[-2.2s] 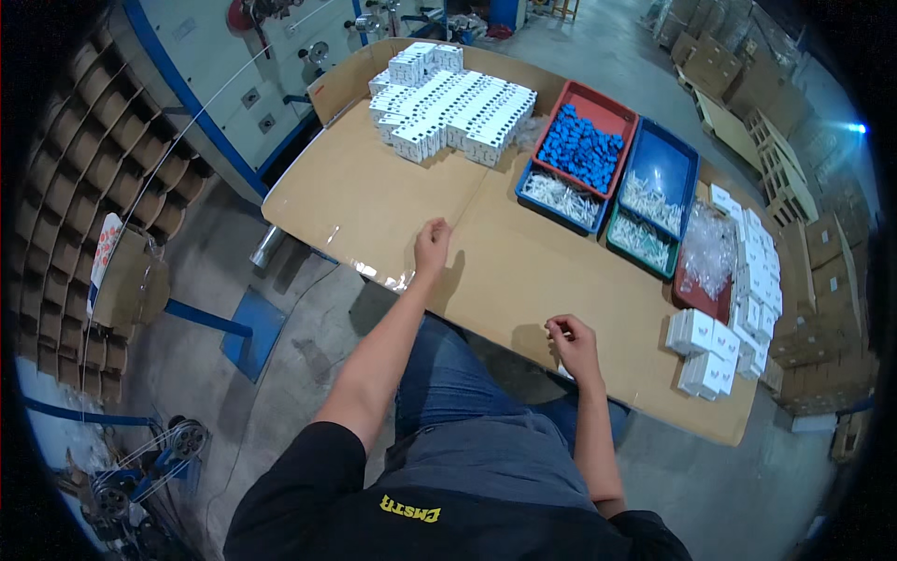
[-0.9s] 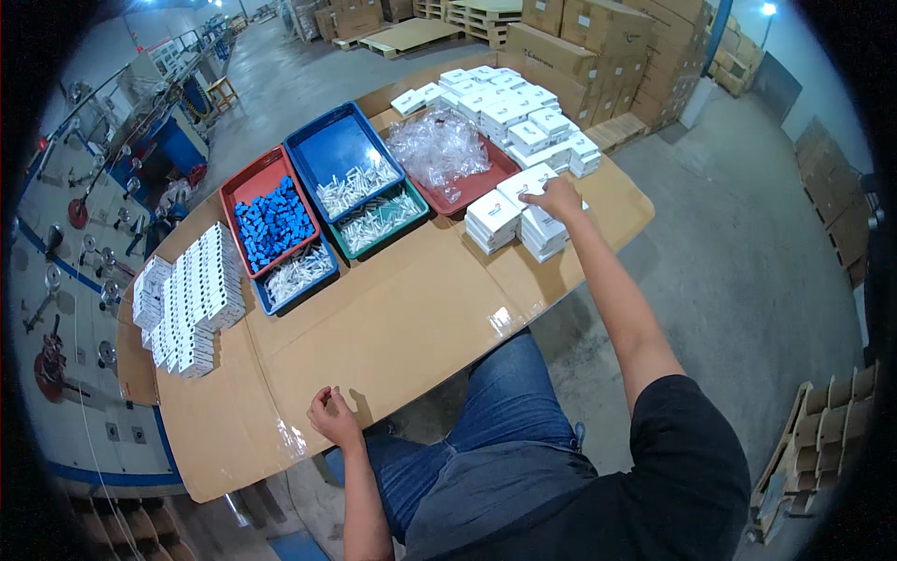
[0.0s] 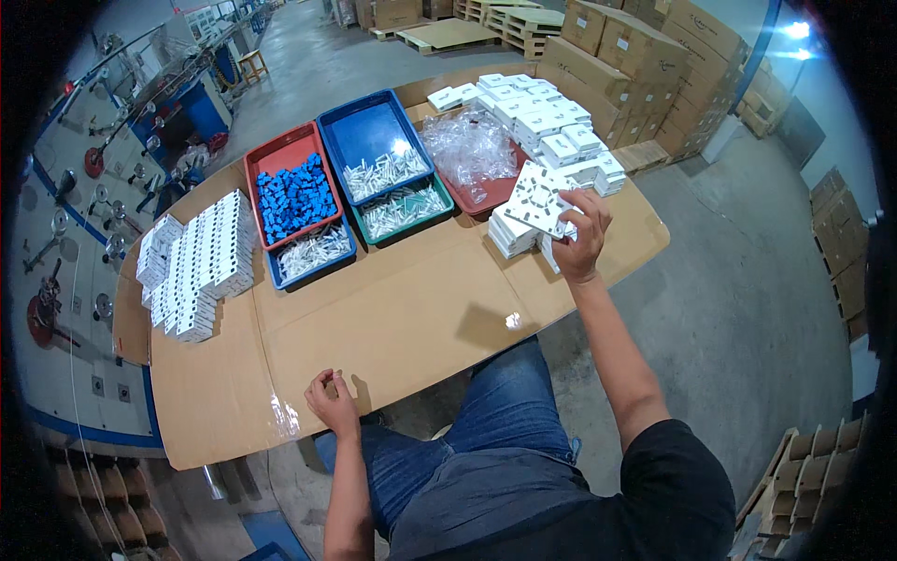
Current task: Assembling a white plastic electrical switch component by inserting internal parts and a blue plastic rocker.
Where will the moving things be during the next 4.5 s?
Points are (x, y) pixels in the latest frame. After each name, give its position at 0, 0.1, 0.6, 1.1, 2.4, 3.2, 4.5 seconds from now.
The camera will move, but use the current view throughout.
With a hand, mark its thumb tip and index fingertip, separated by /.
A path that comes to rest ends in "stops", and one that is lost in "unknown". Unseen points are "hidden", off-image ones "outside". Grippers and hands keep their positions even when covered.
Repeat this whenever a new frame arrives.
white plastic switch base: (540, 199) (538, 202) (477, 241) (418, 331) (387, 344) (391, 353) (381, 363)
white square switch cover plate: (541, 209) (536, 211) (483, 245) (413, 343) (368, 355) (367, 354) (357, 363)
left hand: (336, 376)/(331, 374) (335, 374)/(331, 373) (330, 365)/(327, 359) (419, 339)/(408, 294) (367, 342)/(406, 327) (381, 348)/(409, 335) (363, 351)/(395, 340)
right hand: (560, 214)/(568, 213) (548, 214)/(559, 207) (506, 245)/(486, 237) (435, 315)/(422, 288) (392, 379)/(383, 316) (404, 392)/(383, 323) (391, 393)/(373, 333)

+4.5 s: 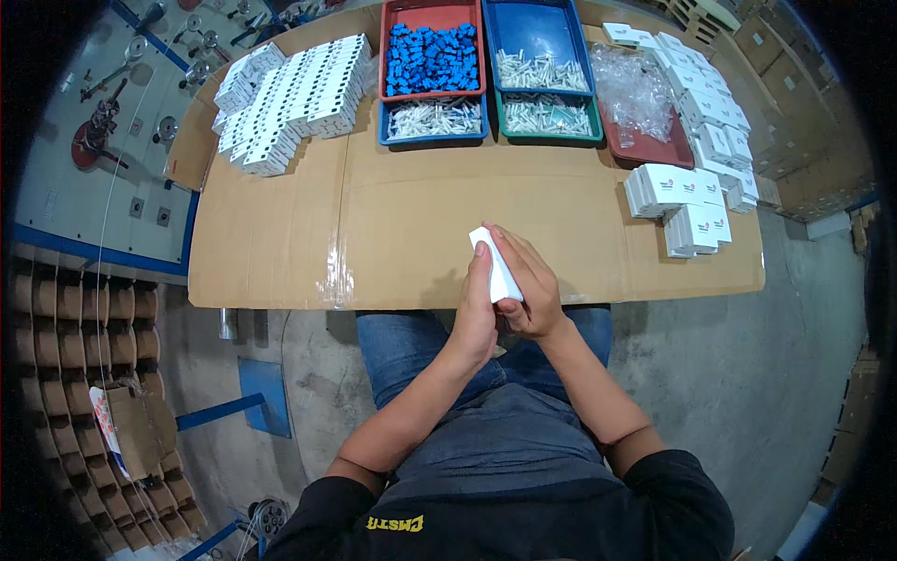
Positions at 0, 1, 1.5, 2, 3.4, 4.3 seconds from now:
white plastic switch base: (491, 265) (483, 272) (479, 260) (486, 270) (474, 253) (463, 266)
white square switch cover plate: (500, 264) (496, 267) (491, 256) (498, 261) (481, 250) (481, 260)
left hand: (475, 244)/(508, 245) (466, 250)/(497, 243) (486, 266)/(460, 223) (465, 249)/(489, 226) (495, 278)/(455, 225) (446, 242)/(486, 239)
right hand: (497, 306)/(497, 229) (512, 301)/(491, 238) (506, 290)/(489, 238) (487, 296)/(496, 240) (502, 291)/(490, 249) (481, 299)/(484, 242)

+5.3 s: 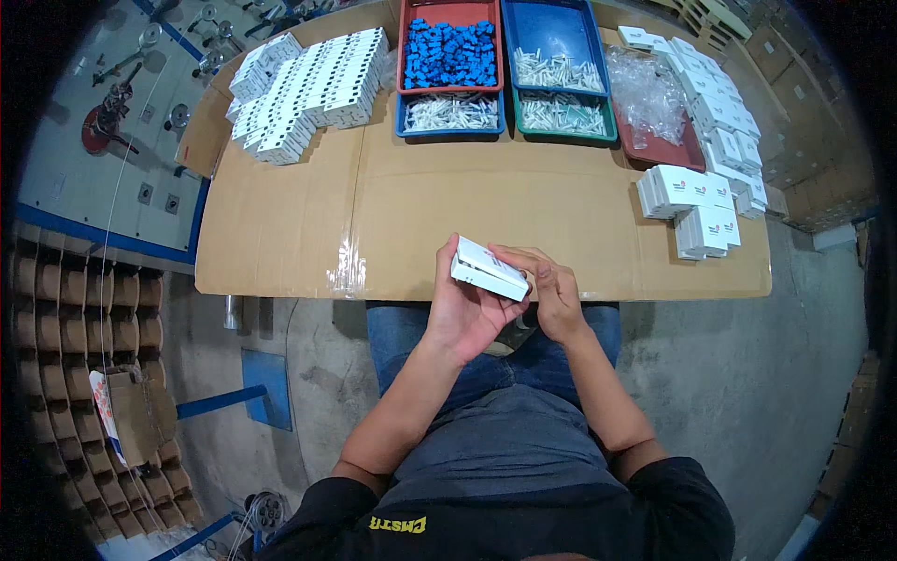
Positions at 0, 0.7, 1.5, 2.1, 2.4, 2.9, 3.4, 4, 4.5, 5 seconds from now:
white plastic switch base: (488, 276) (487, 264) (490, 262) (493, 250) (495, 252) (481, 259) (491, 257) (498, 267) (519, 266) (486, 272)
white square switch cover plate: (493, 262) (498, 257) (501, 252) (507, 239) (503, 237) (495, 247) (503, 244) (514, 258) (530, 264) (500, 263)
left hand: (448, 236)/(500, 247) (497, 260)/(484, 239) (506, 261)/(494, 242) (532, 272)/(479, 211) (506, 250)/(477, 215) (460, 233)/(487, 222) (507, 256)/(480, 222) (541, 295)/(476, 225) (536, 304)/(533, 274) (486, 259)/(469, 221)
right hand: (536, 264)/(500, 255) (511, 280)/(501, 244) (521, 264)/(503, 240) (537, 262)/(508, 228) (531, 262)/(514, 226) (513, 279)/(501, 231) (520, 262)/(506, 233) (544, 263)/(509, 232) (539, 258)/(519, 233) (513, 312)/(501, 234)

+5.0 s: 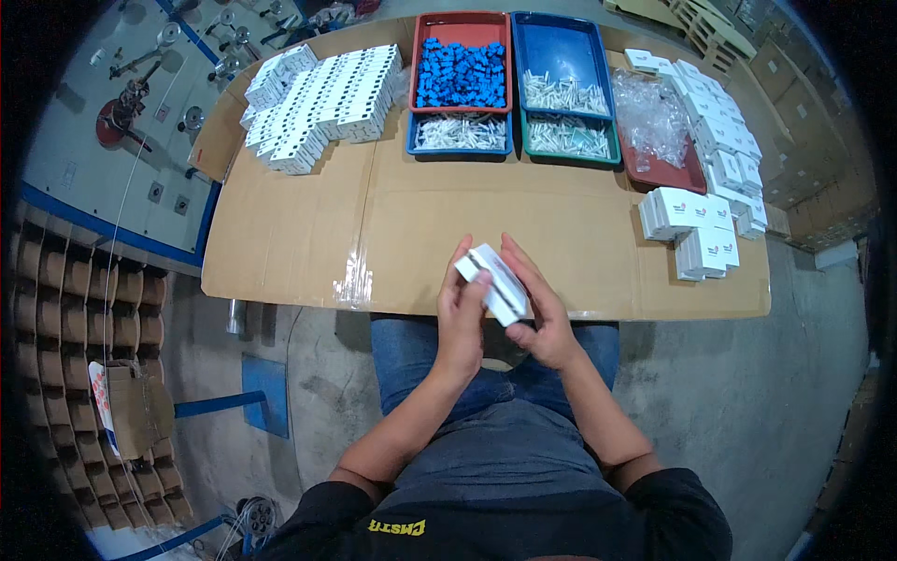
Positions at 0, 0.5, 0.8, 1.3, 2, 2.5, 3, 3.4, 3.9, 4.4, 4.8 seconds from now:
white plastic switch base: (488, 289) (489, 284) (494, 286) (493, 283) (515, 279) (501, 284) (500, 286) (498, 284) stops
white square switch cover plate: (502, 280) (500, 276) (506, 281) (502, 269) (522, 275) (513, 282) (509, 281) (507, 278) (508, 270) stops
left hand: (488, 276)/(473, 239) (459, 253)/(506, 254) (470, 258)/(511, 259) (475, 256)/(509, 262) (522, 314)/(494, 232) (481, 257)/(519, 264) (484, 262)/(518, 265) (483, 263)/(514, 266) (486, 260)/(506, 256) (471, 261)/(489, 254) (491, 274)/(480, 256)
right hand: (513, 327)/(504, 252) (496, 309)/(504, 253) (498, 309)/(503, 253) (515, 289)/(503, 256) (516, 278)/(512, 243) (499, 302)/(505, 253) (502, 299)/(502, 256) (505, 297)/(502, 255) (522, 281)/(505, 248) (518, 291)/(503, 262) (511, 306)/(502, 258)

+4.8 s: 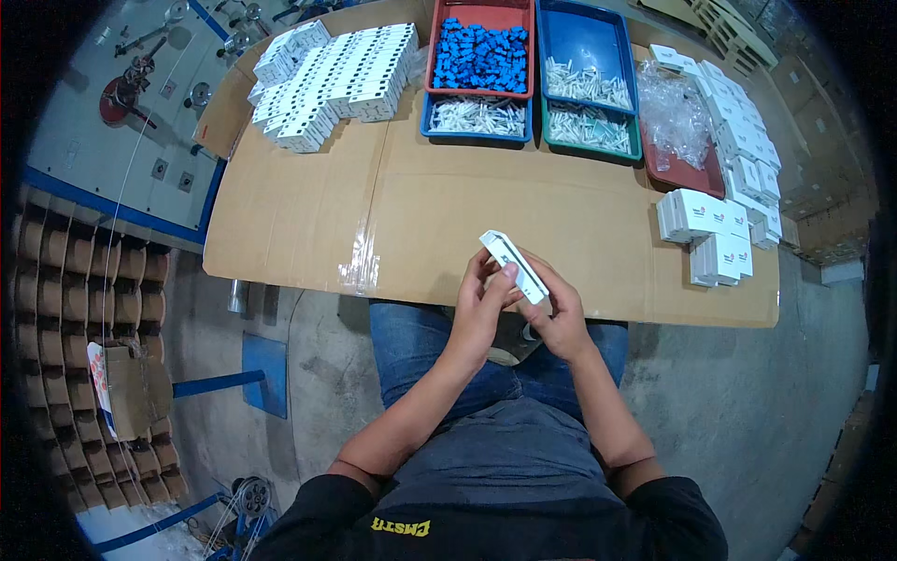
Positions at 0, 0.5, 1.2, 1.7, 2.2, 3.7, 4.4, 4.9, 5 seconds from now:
white plastic switch base: (512, 271) (514, 274) (513, 280) (525, 287) (520, 288) (508, 284) (499, 256) (491, 242) (495, 236)
white square switch cover plate: (520, 265) (527, 271) (530, 278) (539, 287) (537, 282) (544, 270) (568, 244) stops
left hand: (507, 267)/(496, 246) (475, 253)/(517, 258) (505, 269)/(527, 260) (518, 276)/(546, 281) (517, 277)/(539, 276) (521, 291)/(501, 258) (508, 276)/(468, 231) (501, 267)/(462, 217) (503, 261)/(466, 209)
right hand: (526, 303)/(519, 251) (522, 303)/(525, 249) (514, 329)/(529, 242) (540, 333)/(537, 249) (552, 319)/(533, 245) (539, 278)/(527, 262) (571, 253)/(572, 244) (559, 262)/(567, 239) (562, 260)/(569, 236)

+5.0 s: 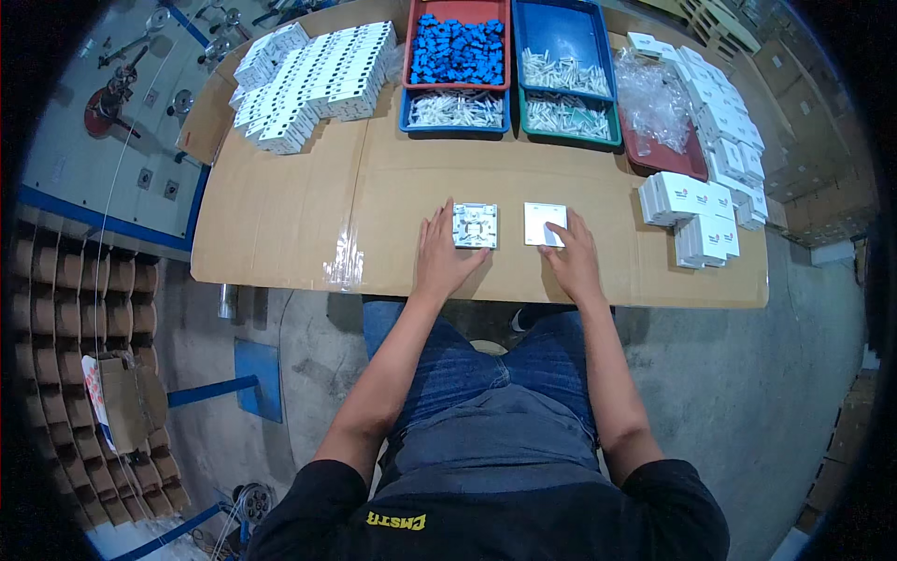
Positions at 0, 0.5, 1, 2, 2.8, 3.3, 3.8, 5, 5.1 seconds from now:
small clear plastic bag: hidden hidden hidden (658, 77) (676, 81) (586, 205) (529, 226) (526, 233) (517, 232)
left hand: (484, 251)/(446, 202) (486, 245)/(447, 201) (488, 244)/(446, 198) (475, 266)/(441, 215) (474, 258)/(441, 214) (572, 214)/(555, 180) (510, 207)/(511, 208) (502, 224)/(507, 224) (502, 224)/(504, 224)
right hand: (543, 248)/(549, 223) (546, 248)/(552, 225) (551, 243)/(564, 219) (674, 94)/(664, 88) (683, 91)/(685, 91) (596, 214)/(606, 189) (577, 228)/(579, 211) (558, 223)/(559, 218) (550, 233)/(560, 221)

